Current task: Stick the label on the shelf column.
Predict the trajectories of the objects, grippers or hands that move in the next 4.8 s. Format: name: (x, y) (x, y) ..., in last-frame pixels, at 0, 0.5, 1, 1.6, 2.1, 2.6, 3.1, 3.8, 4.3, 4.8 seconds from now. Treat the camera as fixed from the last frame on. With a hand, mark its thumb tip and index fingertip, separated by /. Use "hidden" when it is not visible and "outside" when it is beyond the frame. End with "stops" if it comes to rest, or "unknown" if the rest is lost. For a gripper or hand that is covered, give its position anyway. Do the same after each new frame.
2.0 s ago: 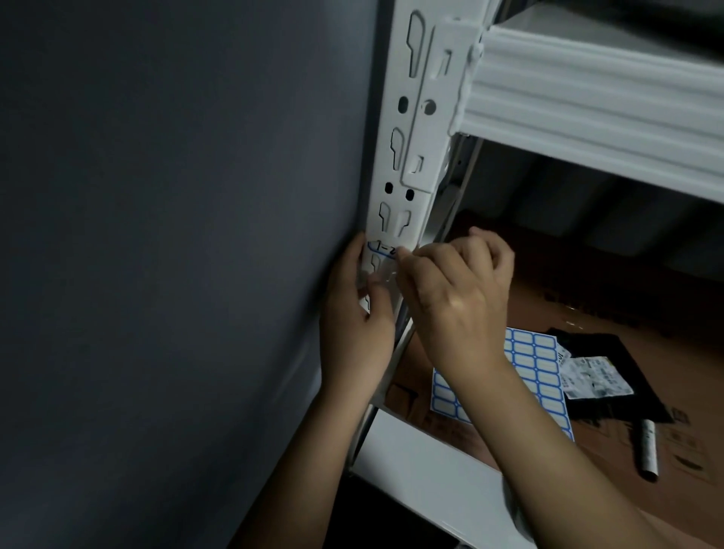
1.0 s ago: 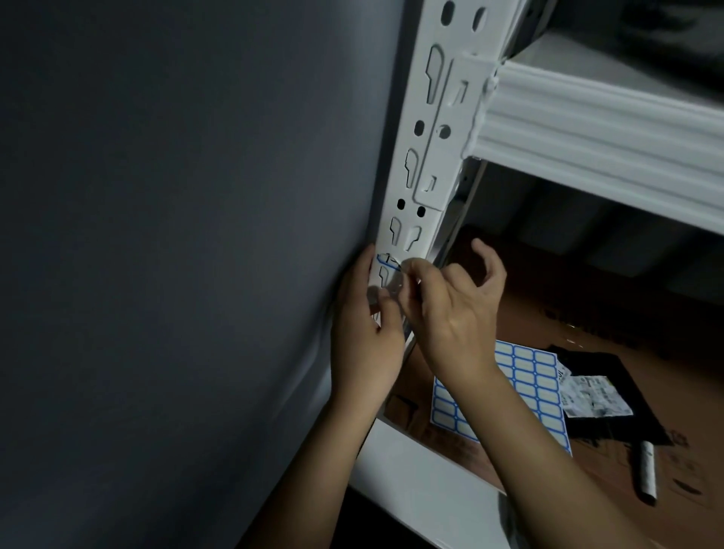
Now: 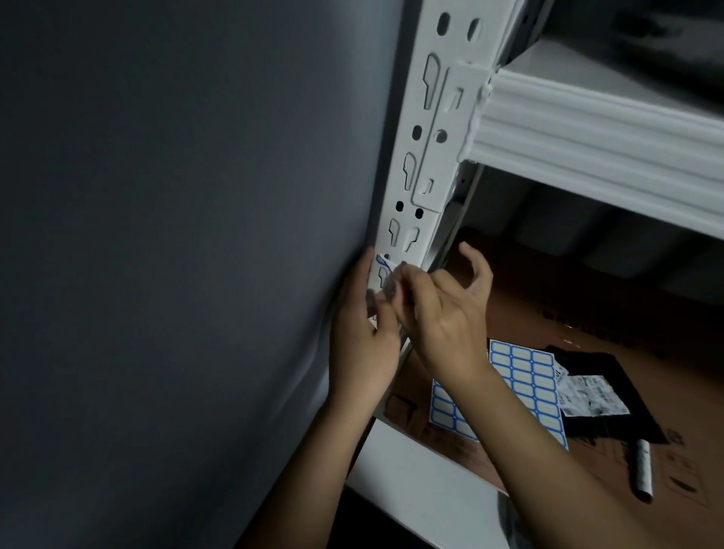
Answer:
blue-bordered white sticker label: (385, 263) (390, 265) (390, 267) (389, 265) (388, 261) (390, 263) (387, 264) (383, 269) (395, 267) (421, 205)
left hand: (380, 294)/(372, 242) (377, 295)/(372, 247) (391, 280)/(393, 273) (396, 278)/(399, 273) (407, 264)/(403, 264) (410, 269)/(406, 268) (399, 275)/(398, 274) (387, 281)/(390, 281) (397, 285)/(400, 288) (414, 224)/(422, 213)
right hand: (410, 269)/(415, 266) (415, 298)/(411, 297) (425, 263)/(428, 262) (424, 269)/(426, 263) (430, 272)/(428, 257) (427, 270)/(426, 258) (423, 274)/(424, 266) (425, 279)/(424, 269) (433, 281)/(426, 266) (449, 189)/(449, 147)

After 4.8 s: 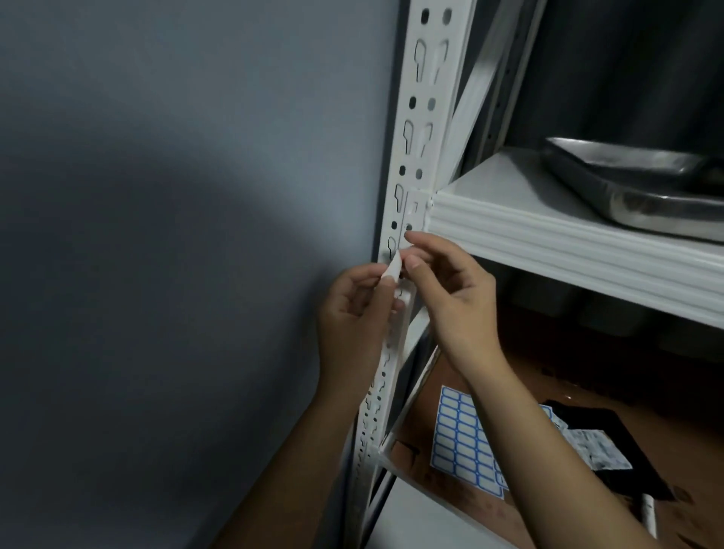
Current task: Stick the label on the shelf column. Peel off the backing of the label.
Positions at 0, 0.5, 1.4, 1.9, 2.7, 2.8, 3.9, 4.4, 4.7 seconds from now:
blue-bordered white sticker label: (393, 268) (418, 180) (697, 70) (695, 131) (689, 134) (693, 131) hidden hidden hidden
left hand: (389, 280)/(392, 273) (413, 187)/(413, 174) (692, 67)/(719, 59) (698, 128)/(692, 130) (682, 130)/(685, 128) (689, 121)/(693, 118) (631, 106)/(615, 132) (526, 288)/(504, 328) (495, 383)/(474, 410)
right hand: (409, 259)/(407, 235) (441, 172)/(442, 136) outside (718, 110)/(707, 109) (679, 150)/(707, 146) (686, 133)/(700, 137) (676, 122)/(697, 110) (551, 334)/(540, 324) (509, 417)/(507, 418)

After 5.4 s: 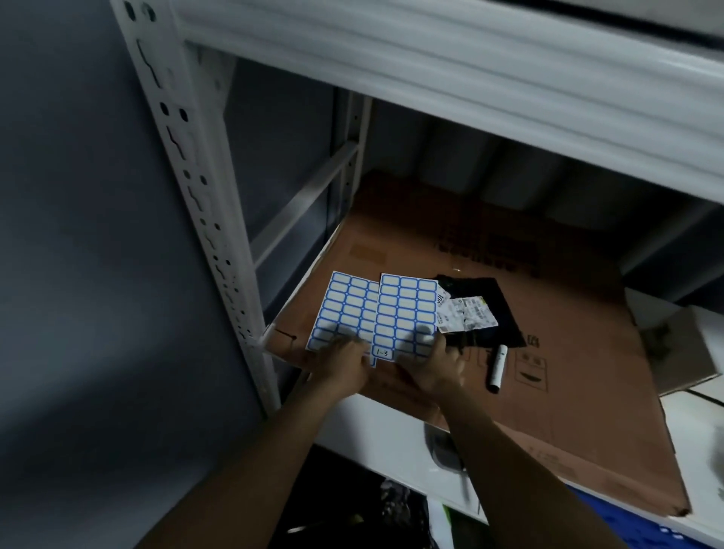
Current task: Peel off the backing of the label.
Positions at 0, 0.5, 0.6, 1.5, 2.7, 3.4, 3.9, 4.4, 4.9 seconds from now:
blue-bordered label marked 1-3: (382, 352) (383, 350) (386, 341) (366, 305) (360, 304) (360, 299) (364, 297) stops
sheet of blue-bordered labels: (406, 317) (404, 314) (406, 314) (366, 281) (348, 284) (344, 277) (341, 272) stops
left hand: (363, 353)/(367, 356) (364, 350)/(366, 357) (366, 342)/(368, 342) (358, 308)/(368, 305) (352, 307)/(359, 302) (351, 305)/(358, 301) (357, 303)/(365, 299) stops
right hand: (397, 354)/(434, 338) (414, 345)/(442, 318) (417, 343)/(443, 316) (370, 303)/(365, 299) (370, 310)/(363, 305) (362, 307)/(360, 308) (366, 308)/(362, 308) stops

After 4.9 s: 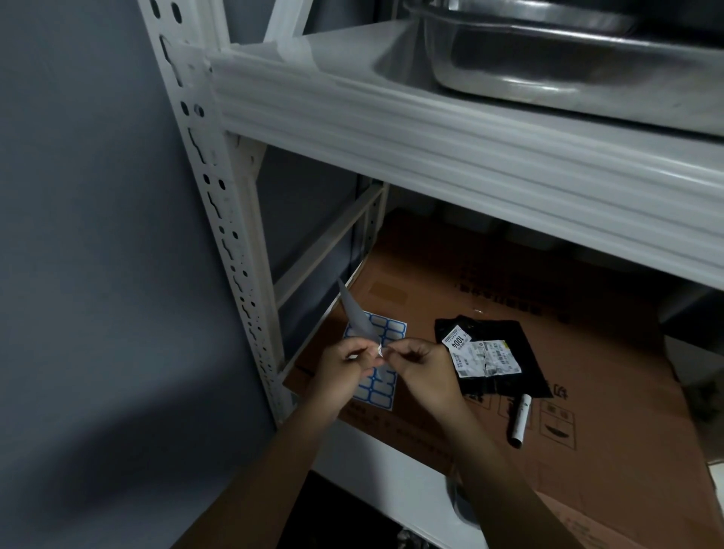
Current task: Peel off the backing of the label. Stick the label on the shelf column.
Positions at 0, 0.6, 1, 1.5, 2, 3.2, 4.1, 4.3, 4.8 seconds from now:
blue-bordered label marked 1-3: (380, 350) (383, 343) (381, 347) (398, 344) (397, 338) (250, 298) (219, 264) (217, 250) (216, 234)
sheet of blue-bordered labels: (359, 316) (360, 316) (373, 324) (385, 336) (391, 322) (391, 330) stops
left hand: (374, 349)/(383, 346) (375, 346)/(383, 346) (379, 332)/(382, 331) (369, 337)/(375, 335) (377, 337)/(380, 346) (228, 296)/(233, 301) (190, 257)/(198, 266) (192, 244)/(195, 251) (196, 231)/(201, 233)
right hand: (387, 353)/(379, 352) (391, 350)/(385, 348) (387, 352)/(382, 351) (408, 348)/(405, 351) (410, 346)/(405, 346) (282, 300)/(281, 291) (238, 272)/(234, 267) (239, 262)/(234, 258) (238, 238)/(226, 236)

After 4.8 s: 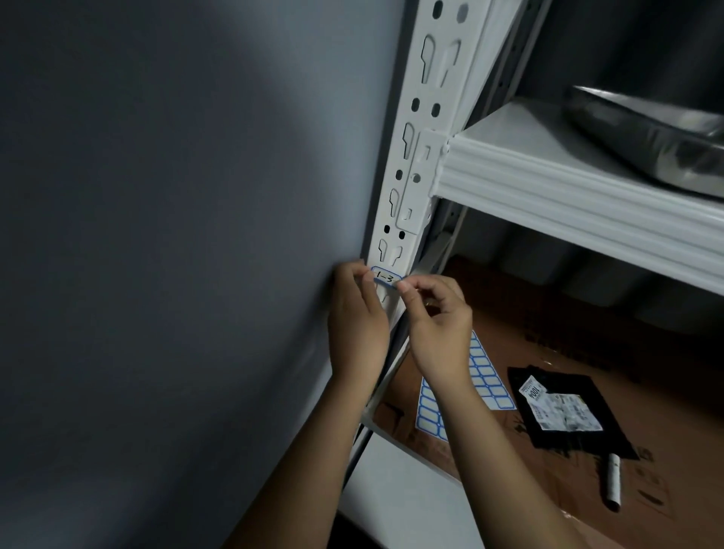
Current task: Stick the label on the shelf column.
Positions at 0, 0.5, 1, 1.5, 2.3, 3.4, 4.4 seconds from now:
right hand: (401, 281)/(402, 279) (400, 276)/(398, 276) (400, 275)/(397, 276) (399, 277)/(398, 279) (398, 278)/(398, 281) (397, 278)/(398, 281) (394, 282)/(427, 247)

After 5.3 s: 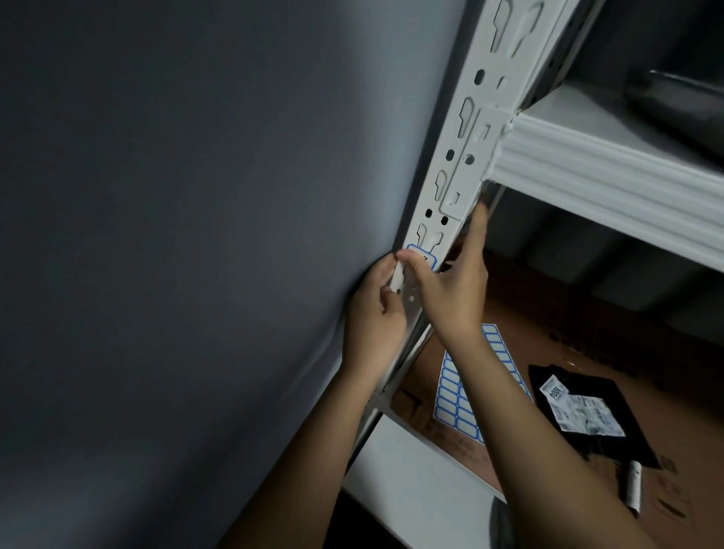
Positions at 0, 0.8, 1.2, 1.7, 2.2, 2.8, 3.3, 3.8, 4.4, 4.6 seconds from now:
left hand: (384, 294)/(398, 253) (393, 289)/(400, 252) (392, 289)/(400, 246) (403, 303)/(406, 241) (401, 308)/(399, 254) (400, 307)/(396, 250) (401, 311)/(395, 255) (400, 313)/(390, 258) (403, 318)/(396, 256) (404, 317)/(406, 261)
right hand: (402, 249)/(472, 194) (424, 257)/(440, 229) (401, 240)/(441, 240) (430, 261)/(439, 221) (443, 288)/(454, 242) (460, 324)/(416, 258) (476, 328)/(432, 261) (450, 322)/(438, 254) (472, 305)/(431, 256) (470, 299)/(431, 250)

